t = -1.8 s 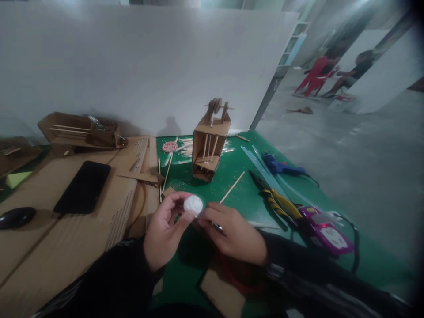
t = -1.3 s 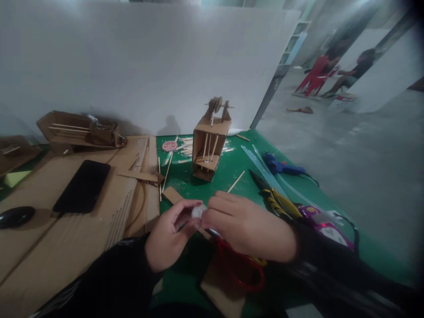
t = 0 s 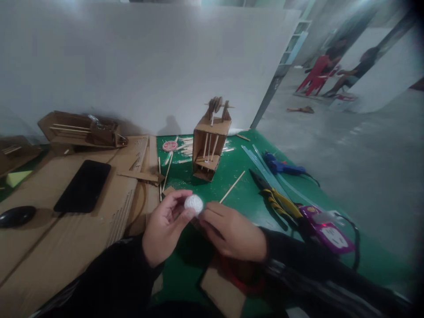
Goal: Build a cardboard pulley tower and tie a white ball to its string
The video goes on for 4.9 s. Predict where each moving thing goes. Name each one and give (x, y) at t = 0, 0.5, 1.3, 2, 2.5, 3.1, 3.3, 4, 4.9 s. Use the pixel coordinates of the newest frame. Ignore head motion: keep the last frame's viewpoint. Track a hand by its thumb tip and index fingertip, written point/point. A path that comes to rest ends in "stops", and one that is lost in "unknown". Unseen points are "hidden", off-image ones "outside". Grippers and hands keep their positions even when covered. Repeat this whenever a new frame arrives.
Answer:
white ball of string: (193, 205) (199, 215) (201, 210) (195, 206) (202, 222) (192, 203) (195, 209) (199, 212) (199, 215)
left hand: (194, 208)/(193, 195) (201, 218)/(204, 205) (199, 218)/(197, 197) (195, 212)/(197, 195) (202, 229)/(201, 209) (192, 213)/(193, 192) (194, 216)/(191, 198) (198, 220)/(196, 202) (198, 220)/(199, 204)
right hand: (203, 222)/(202, 227) (211, 220)/(211, 228) (201, 195)/(199, 199) (210, 228)/(210, 237) (202, 207)/(198, 211) (205, 217)/(205, 224) (205, 230)/(205, 237) (203, 197)/(202, 202) (209, 197)/(207, 204)

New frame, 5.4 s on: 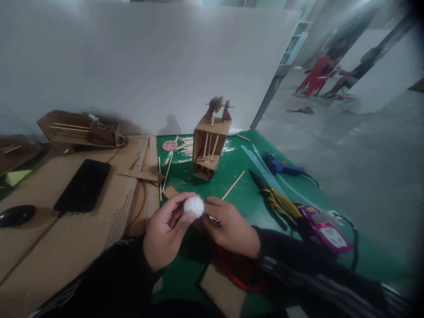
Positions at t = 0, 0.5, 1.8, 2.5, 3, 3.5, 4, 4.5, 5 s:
white ball of string: (194, 208) (197, 214) (198, 217) (199, 214) (192, 207) (199, 216) (202, 221) (202, 215) (201, 213)
left hand: (193, 211)/(194, 196) (202, 221)/(205, 206) (201, 223)/(203, 208) (199, 218)/(201, 200) (192, 206)/(192, 195) (195, 212)/(200, 202) (196, 218)/(198, 208) (193, 214)/(202, 210) (201, 220)/(197, 198)
right hand: (202, 215)/(200, 223) (211, 220)/(207, 230) (206, 211)/(201, 214) (203, 203)/(199, 209) (200, 230)/(198, 233) (214, 214)/(207, 221) (201, 199)/(199, 201) (196, 210)/(196, 215) (207, 208)/(199, 211)

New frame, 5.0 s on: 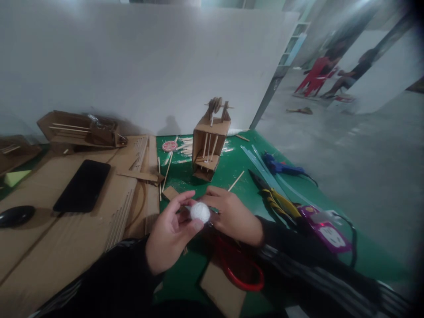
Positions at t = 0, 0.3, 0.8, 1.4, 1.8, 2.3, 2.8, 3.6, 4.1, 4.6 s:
white ball of string: (200, 213) (200, 213) (195, 208) (204, 218) (196, 209) (198, 215) (200, 215) (197, 212) (204, 224) (198, 212)
left hand: (200, 220)/(197, 198) (200, 217)/(199, 202) (194, 209)/(194, 196) (200, 224)/(200, 205) (194, 214)/(196, 199) (202, 223)/(200, 210) (199, 221)/(196, 205) (197, 215)/(195, 203) (203, 227)/(198, 205) (197, 217)/(195, 202)
right hand: (206, 208)/(199, 212) (205, 206)/(197, 207) (204, 230)/(202, 235) (202, 196)/(201, 200) (203, 216)/(202, 224) (209, 225)/(209, 235) (198, 197)/(198, 200) (212, 231)/(211, 236) (203, 212)/(198, 212) (198, 197)/(198, 199)

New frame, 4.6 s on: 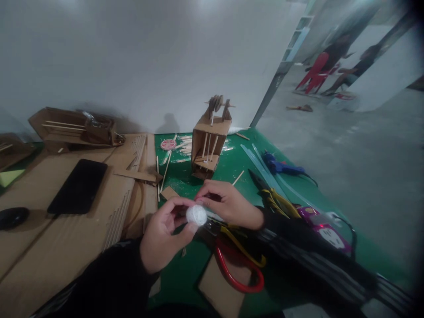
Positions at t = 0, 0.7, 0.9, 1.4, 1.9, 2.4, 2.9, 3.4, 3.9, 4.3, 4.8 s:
white ball of string: (197, 216) (189, 201) (191, 206) (192, 208) (188, 200) (188, 205) (197, 215) (192, 211) (192, 206) (194, 209) (205, 227)
left hand: (196, 221)/(194, 206) (186, 204)/(188, 195) (190, 208)/(193, 199) (193, 212)/(189, 197) (187, 201)/(188, 189) (189, 207)/(186, 195) (198, 221)/(198, 199) (194, 218)/(191, 201) (188, 212)/(194, 207) (195, 214)/(195, 197) (203, 232)/(196, 205)
right hand: (197, 200)/(197, 202) (202, 218)/(201, 221) (203, 211)/(201, 218) (192, 192)/(190, 194) (196, 202)/(196, 210) (197, 226)/(194, 232) (204, 196)/(199, 199) (194, 213)/(194, 221) (200, 230)/(196, 236) (206, 220)/(201, 225) (204, 206)/(201, 208)

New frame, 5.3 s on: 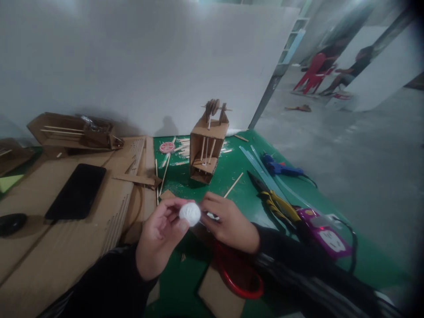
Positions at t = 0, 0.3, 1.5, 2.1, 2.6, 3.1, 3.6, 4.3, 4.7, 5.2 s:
white ball of string: (190, 214) (186, 209) (187, 211) (191, 215) (187, 213) (195, 212) (203, 212) (195, 220) (189, 210) (187, 209)
left hand: (186, 218)/(187, 205) (184, 211)/(180, 198) (185, 215)/(186, 200) (194, 221)/(188, 207) (189, 217)/(184, 203) (189, 212)/(188, 205) (175, 204)/(176, 211) (191, 217)/(193, 208) (186, 213)/(188, 200) (184, 213)/(183, 198)
right hand: (199, 212)/(197, 218) (199, 233)/(196, 236) (196, 213)/(194, 220) (210, 225)/(201, 230) (198, 223)/(195, 206) (199, 221)/(192, 200) (205, 222)/(198, 202) (201, 231)/(195, 212) (199, 220)/(197, 202) (195, 219)/(202, 217)

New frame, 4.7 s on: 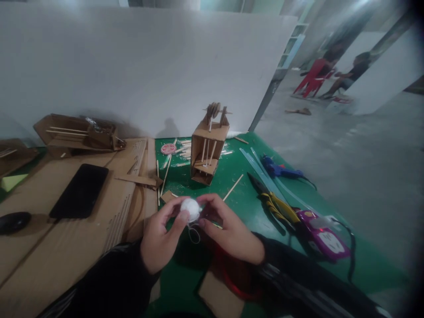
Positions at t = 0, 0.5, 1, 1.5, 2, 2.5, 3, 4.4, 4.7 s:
white ball of string: (190, 209) (188, 208) (186, 207) (184, 218) (191, 224) (186, 222) (195, 230) (198, 224) (198, 224)
left hand: (187, 212)/(189, 200) (186, 212)/(185, 199) (183, 206)/(184, 199) (179, 205)/(193, 221) (186, 211)/(192, 227) (187, 213)/(194, 223) (196, 227)/(203, 222) (200, 229)/(201, 213) (201, 227)/(202, 211)
right hand: (200, 220)/(198, 202) (196, 218)/(203, 217) (193, 220)/(198, 223) (211, 196)/(210, 203) (194, 231)/(191, 217) (213, 200)/(219, 205) (216, 195)/(221, 201) (206, 209)/(205, 214) (206, 200)/(208, 207)

